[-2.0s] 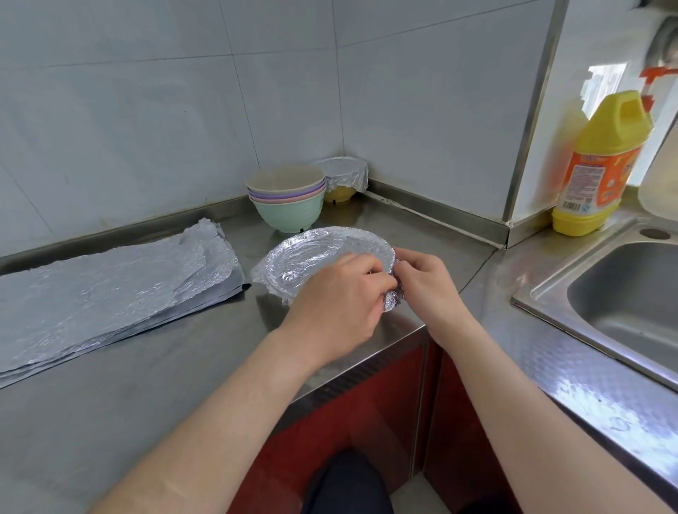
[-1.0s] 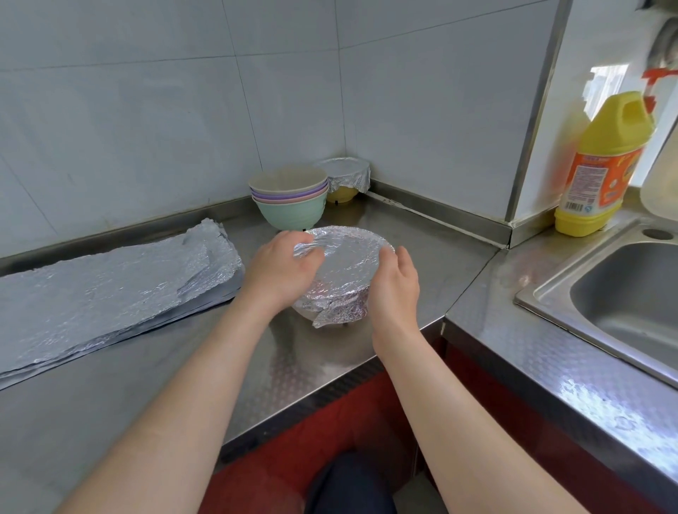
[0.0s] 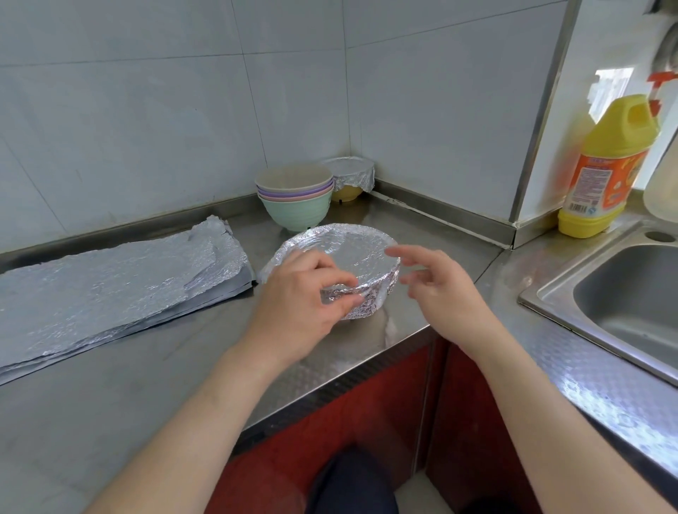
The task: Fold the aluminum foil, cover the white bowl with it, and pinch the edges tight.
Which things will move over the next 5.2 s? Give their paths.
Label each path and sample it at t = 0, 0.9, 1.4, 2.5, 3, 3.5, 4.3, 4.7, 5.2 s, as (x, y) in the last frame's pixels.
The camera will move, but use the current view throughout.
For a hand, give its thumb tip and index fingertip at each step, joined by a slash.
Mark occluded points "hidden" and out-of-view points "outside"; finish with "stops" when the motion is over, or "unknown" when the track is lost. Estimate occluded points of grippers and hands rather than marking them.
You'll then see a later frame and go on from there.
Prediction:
white bowl covered with foil: (339, 269) (343, 263) (337, 268) (332, 267) (327, 265) (328, 271) (332, 275) (319, 274) (316, 275)
left hand: (364, 295)/(357, 280) (349, 302)/(351, 290) (355, 304)/(349, 284) (390, 280)/(375, 279) (381, 274)/(369, 289) (292, 227)/(283, 217) (352, 278)/(347, 263) (293, 295)/(316, 287) (344, 287)/(342, 277)
right hand: (415, 280)/(381, 253) (354, 303)/(356, 292) (361, 296)/(355, 283) (390, 272)/(373, 260) (389, 269)/(394, 277) (387, 240)/(403, 240) (394, 258)/(394, 237) (406, 281)/(390, 249) (376, 280)/(370, 249)

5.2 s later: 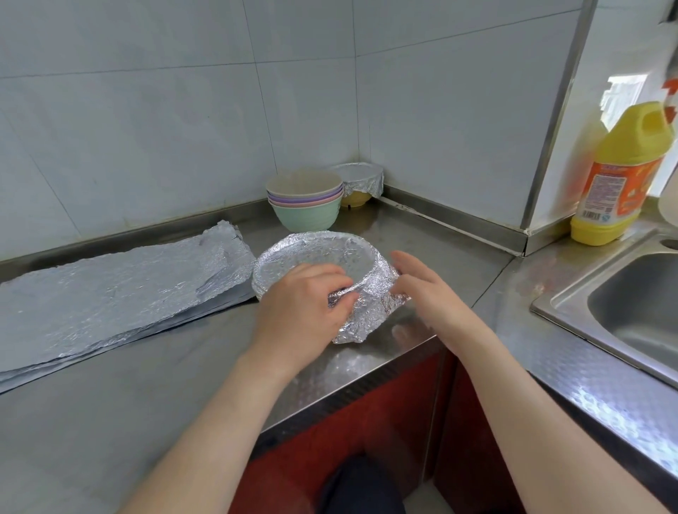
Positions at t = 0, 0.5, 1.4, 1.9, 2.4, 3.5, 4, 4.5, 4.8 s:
left hand: (355, 294)/(352, 284) (350, 292)/(350, 283) (358, 262)/(356, 263) (298, 245)/(282, 237) (282, 242)/(283, 238) (270, 255)/(277, 262) (368, 302)/(374, 280) (369, 302)/(375, 291) (371, 297)/(374, 295)
right hand: (387, 287)/(381, 257) (381, 280)/(358, 273) (372, 267)/(368, 261) (370, 255)/(361, 253) (377, 252)/(381, 257) (369, 245)/(375, 260) (377, 302)/(376, 263) (381, 296)/(368, 296) (383, 292)/(377, 308)

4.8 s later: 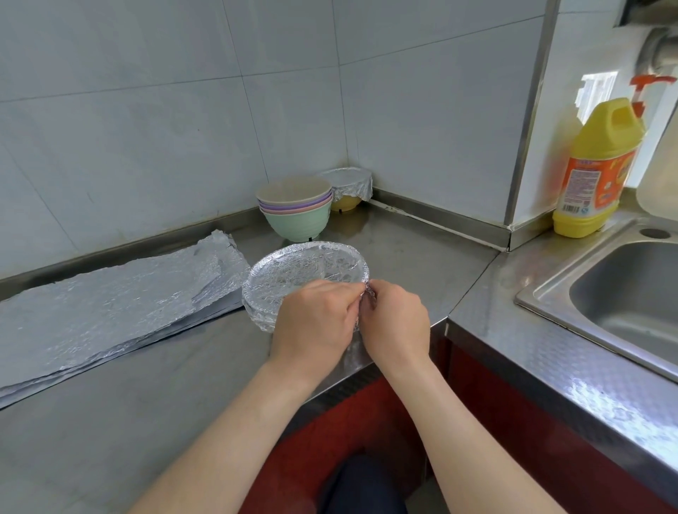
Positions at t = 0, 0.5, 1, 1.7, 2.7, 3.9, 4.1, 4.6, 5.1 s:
white bowl covered with foil: (305, 286) (305, 287) (312, 292) (307, 290) (320, 292) (324, 294) (322, 293) (335, 292) (350, 295)
left hand: (358, 297)/(362, 295) (360, 288)/(361, 297) (320, 291)/(323, 278) (324, 289)/(326, 286) (305, 269)/(308, 288) (274, 264)/(286, 253) (274, 251)/(282, 246) (280, 275)/(270, 266) (304, 243)/(311, 240)
right hand: (371, 292)/(366, 307) (367, 283)/(348, 293) (351, 246)/(350, 255) (369, 266)/(352, 279) (365, 257)/(370, 252) (358, 260)/(352, 267) (360, 253)/(355, 260) (401, 265)/(410, 250) (398, 267)/(393, 265)

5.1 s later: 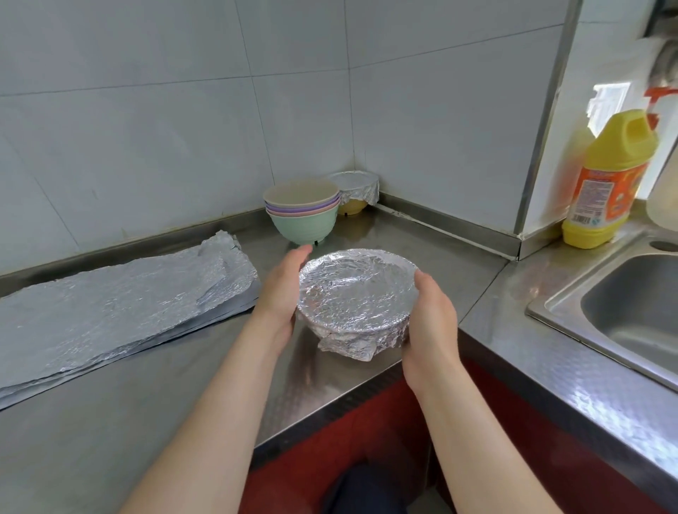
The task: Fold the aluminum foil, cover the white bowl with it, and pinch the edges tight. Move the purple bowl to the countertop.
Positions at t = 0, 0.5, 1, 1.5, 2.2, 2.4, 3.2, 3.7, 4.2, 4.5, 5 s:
white bowl covered with foil: (357, 301) (356, 297) (363, 297) (386, 252) (385, 211) (385, 209) (393, 206) stops
aluminum foil sheet: (180, 284) (180, 284) (180, 284) (180, 284) (180, 284) (180, 284) (180, 284) (178, 285) (185, 290) (173, 227) (216, 332)
left hand: (314, 248)/(321, 244) (308, 256)/(313, 254) (334, 306)/(318, 275) (382, 258)/(355, 240) (376, 208)/(364, 201) (378, 205)/(369, 201) (283, 199)/(296, 204) (212, 308)/(178, 306) (119, 265)/(132, 262) (49, 274)/(46, 265) (44, 434)/(91, 417)
right hand: (410, 275)/(403, 272) (408, 276)/(397, 287) (405, 278)/(418, 269) (429, 242)/(437, 224) (413, 201)/(408, 202) (415, 199)/(410, 202) (329, 201)/(317, 194) (227, 294)/(215, 273) (234, 291)/(221, 264) (237, 236)/(269, 184) (293, 328)/(289, 325)

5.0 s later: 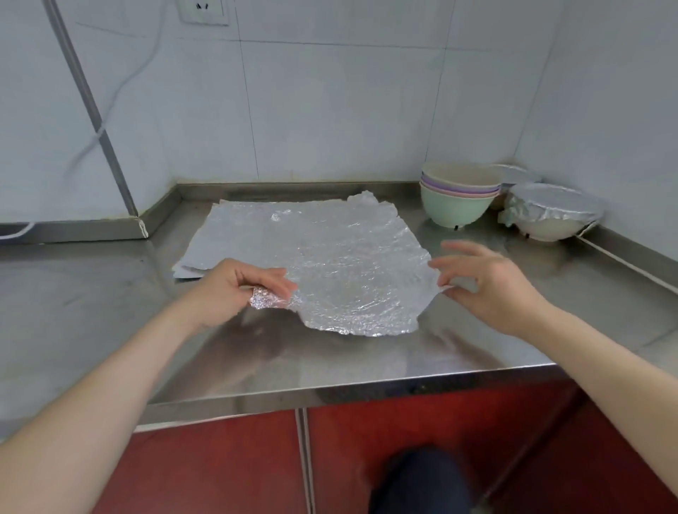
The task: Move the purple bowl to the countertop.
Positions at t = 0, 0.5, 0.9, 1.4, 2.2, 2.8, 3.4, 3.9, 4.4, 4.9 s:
aluminum foil sheet: (350, 278) (349, 270) (349, 263) (343, 265) (341, 265) (339, 265) (343, 255) (336, 247) (335, 260) (339, 264)
left hand: (247, 303)/(291, 302) (272, 315)/(285, 304) (284, 271)/(274, 279) (278, 272)/(251, 284) (273, 273)/(251, 285) (280, 288)/(275, 258) (278, 270)/(284, 264) (263, 263)/(276, 255) (275, 284)/(278, 271) (284, 280)/(285, 277)
right hand: (444, 294)/(445, 291) (435, 324)/(426, 313) (429, 276)/(434, 293) (428, 272)/(437, 291) (417, 266)/(423, 280) (411, 271)/(418, 272) (420, 247)/(426, 259) (406, 275)/(411, 251) (407, 271)/(403, 262) (403, 286)/(423, 255)

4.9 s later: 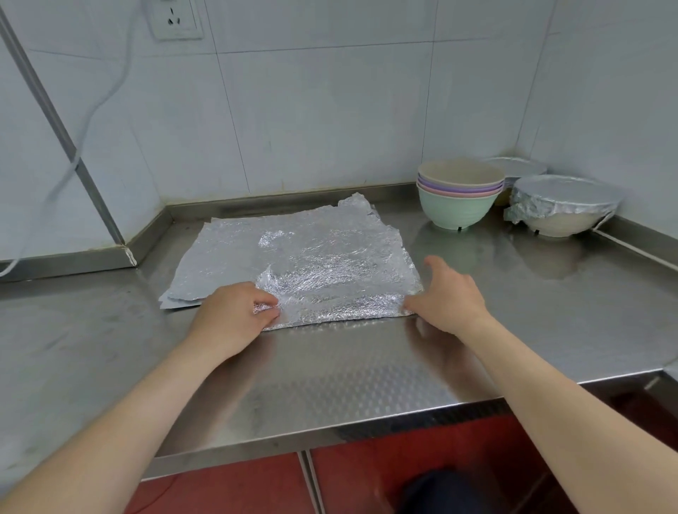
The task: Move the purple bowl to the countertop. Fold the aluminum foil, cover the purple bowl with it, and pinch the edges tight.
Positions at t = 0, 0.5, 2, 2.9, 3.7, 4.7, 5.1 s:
aluminum foil sheet: (337, 279) (337, 279) (330, 274) (374, 269) (374, 269) (394, 175) (608, 143)
white bowl: (461, 174) (461, 174) (461, 174) (471, 166) (525, 197) (531, 254) (531, 254)
left hand: (277, 304)/(278, 300) (273, 311)/(271, 298) (356, 311)/(352, 281) (468, 182)/(455, 190) (472, 244)/(519, 189) (343, 213)/(363, 184) (500, 271)/(545, 216)
right hand: (405, 300)/(425, 265) (313, 335)/(329, 290) (369, 308)/(383, 273) (481, 212)/(490, 183) (558, 231)/(544, 220) (466, 189)/(441, 190) (653, 166)/(613, 203)

